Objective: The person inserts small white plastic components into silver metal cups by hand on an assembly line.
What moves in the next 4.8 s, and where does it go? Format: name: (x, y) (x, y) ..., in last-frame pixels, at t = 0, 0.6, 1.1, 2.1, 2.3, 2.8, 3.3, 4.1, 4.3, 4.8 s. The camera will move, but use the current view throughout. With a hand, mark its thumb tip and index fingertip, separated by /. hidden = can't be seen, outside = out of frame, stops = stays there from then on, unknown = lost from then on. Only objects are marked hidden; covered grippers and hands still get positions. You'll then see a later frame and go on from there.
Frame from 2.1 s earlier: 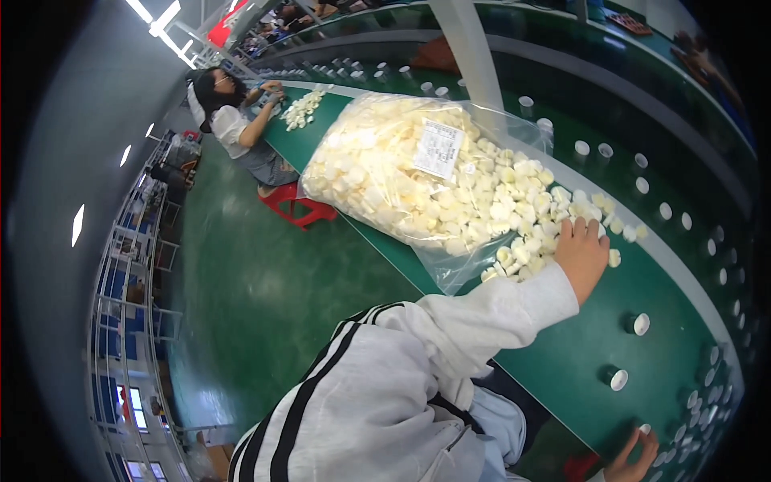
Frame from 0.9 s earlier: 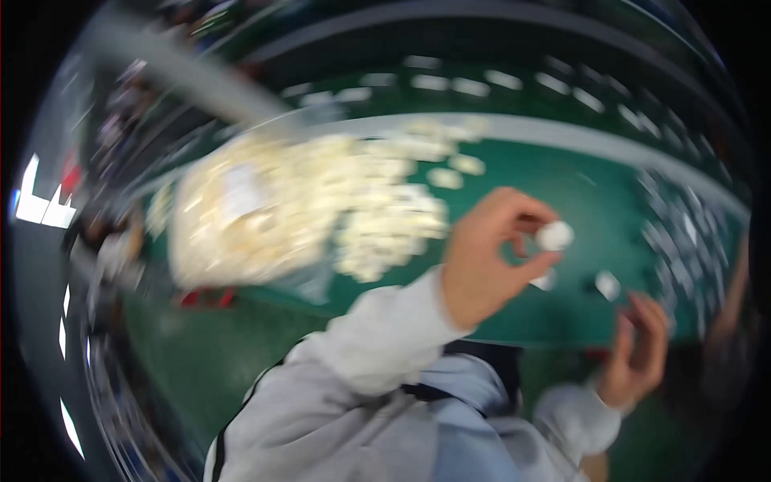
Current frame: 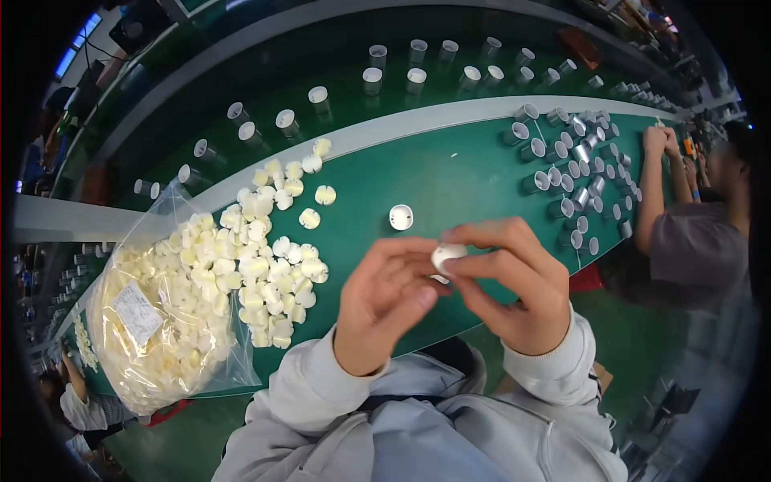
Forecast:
white plastic disc: (448, 255) (366, 169) (371, 65) (343, 70) (346, 69) (316, 270) (326, 325) (349, 323) (362, 314) (360, 319)
silver metal cup: (417, 52) (417, 52) (417, 52) (349, 77) (350, 76) (312, 270) (322, 316) (341, 320) stops
left hand: (446, 298)/(432, 251) (362, 282)/(353, 241) (391, 294)/(395, 272) (407, 300)/(415, 289) (408, 301)/(415, 289) (283, 272)/(323, 229) (310, 338)/(316, 279) (315, 327)/(352, 283) stops
right hand: (464, 279)/(462, 260) (394, 180)/(379, 161) (382, 70)/(372, 61) (354, 78)/(348, 71) (353, 78)/(346, 70) (333, 288)/(302, 258) (363, 331)/(336, 318) (378, 338)/(365, 317) (381, 337)/(376, 306) (376, 351)/(369, 324)

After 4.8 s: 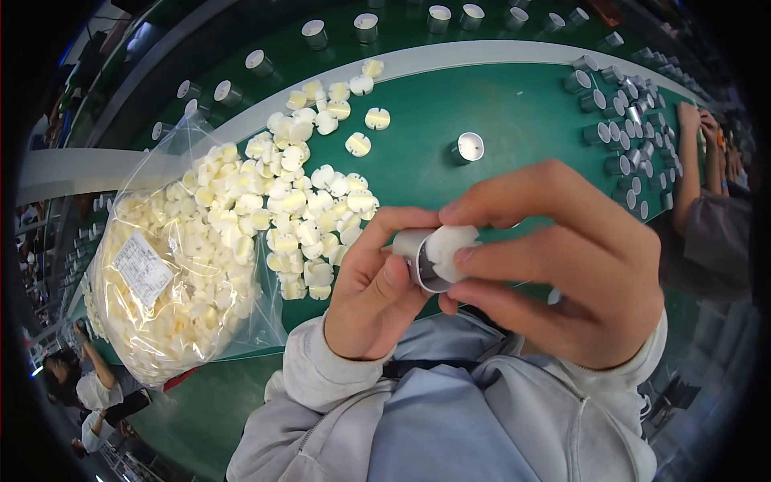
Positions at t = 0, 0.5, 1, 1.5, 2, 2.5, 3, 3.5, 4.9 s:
white plastic disc: (452, 252) (439, 275) (434, 285) hidden hidden hidden hidden hidden hidden
silver metal cup: (420, 255) (419, 266) (420, 276) (333, 182) (293, 37) outside stops
silver metal cup: (282, 4) (282, 4) (282, 4) (282, 4) (282, 4) (282, 4) (282, 4) outside (463, 399)
white plastic disc: (372, 69) (372, 69) (372, 69) (372, 69) (372, 69) (373, 95) (403, 109) (410, 103) (496, 366)
left hand: (387, 264)/(427, 209) (382, 274)/(429, 220) (364, 279)/(429, 230) (354, 235)/(421, 194) (452, 460)/outside (185, 313)/(181, 297) (274, 26)/(265, 6) (304, 21)/outside (499, 319)/(540, 189)
right hand: (464, 296)/(474, 256) (454, 309)/(446, 286) (448, 317)/(435, 294) (416, 195)/(401, 169) outside (396, 88)/(380, 80) (407, 105)/(405, 96) (417, 115)/(407, 99) (475, 392)/(539, 426)

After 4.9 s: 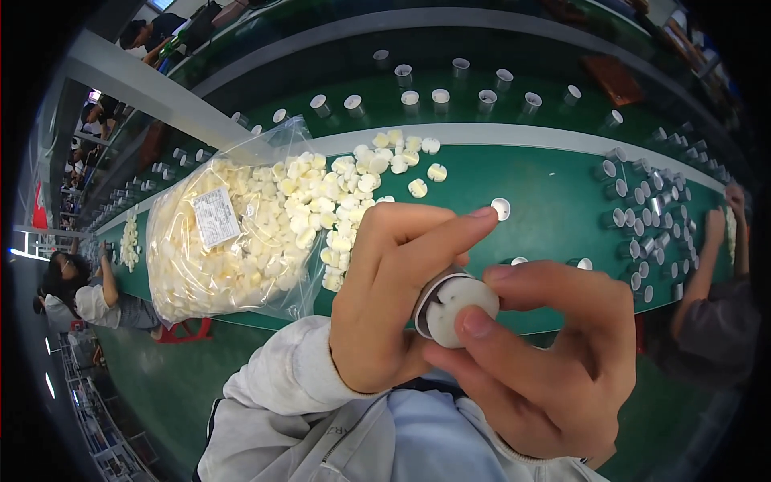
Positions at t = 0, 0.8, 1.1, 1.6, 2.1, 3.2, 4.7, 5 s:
silver metal cup: (436, 304) (454, 299) (462, 291) (457, 283) (468, 252) hidden (330, 62) (330, 62)
white plastic disc: (461, 310) (454, 294) (456, 287) (453, 280) (464, 252) hidden hidden hidden
white plastic disc: (436, 172) (436, 172) (436, 172) (436, 172) (436, 172) (476, 177) (415, 103) (409, 104)
left hand: (476, 304)/(491, 207) (473, 292)/(496, 205) (466, 292)/(490, 211) (456, 288)/(488, 210) (435, 269)/(492, 203) (402, 67)/(400, 56) (335, 276)/(332, 256) (335, 272)/(331, 256)
right hand: (447, 345)/(473, 324) (429, 339)/(440, 300) (437, 331)/(445, 298) (442, 324)/(453, 286) (457, 278)/(479, 243) (482, 175)/(475, 172) (420, 111)/(417, 101) (420, 113)/(410, 103)

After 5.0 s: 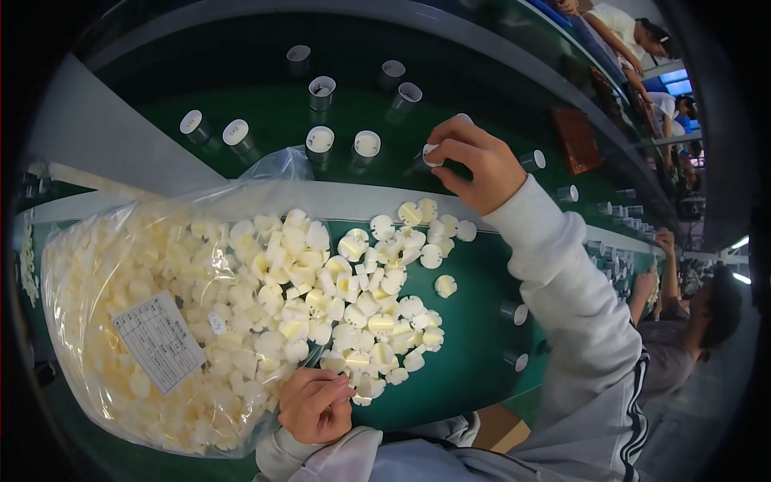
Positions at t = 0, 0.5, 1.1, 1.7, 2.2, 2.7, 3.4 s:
white plastic disc: (432, 154) (418, 149) (400, 140) (389, 144) (376, 144) (364, 143) (415, 147)
right hand: (441, 170)/(438, 157) (435, 168)/(428, 157) (405, 164)/(406, 148) (389, 164)/(390, 147) (381, 164)/(379, 150) (364, 158)/(362, 143) (444, 289)/(448, 275)

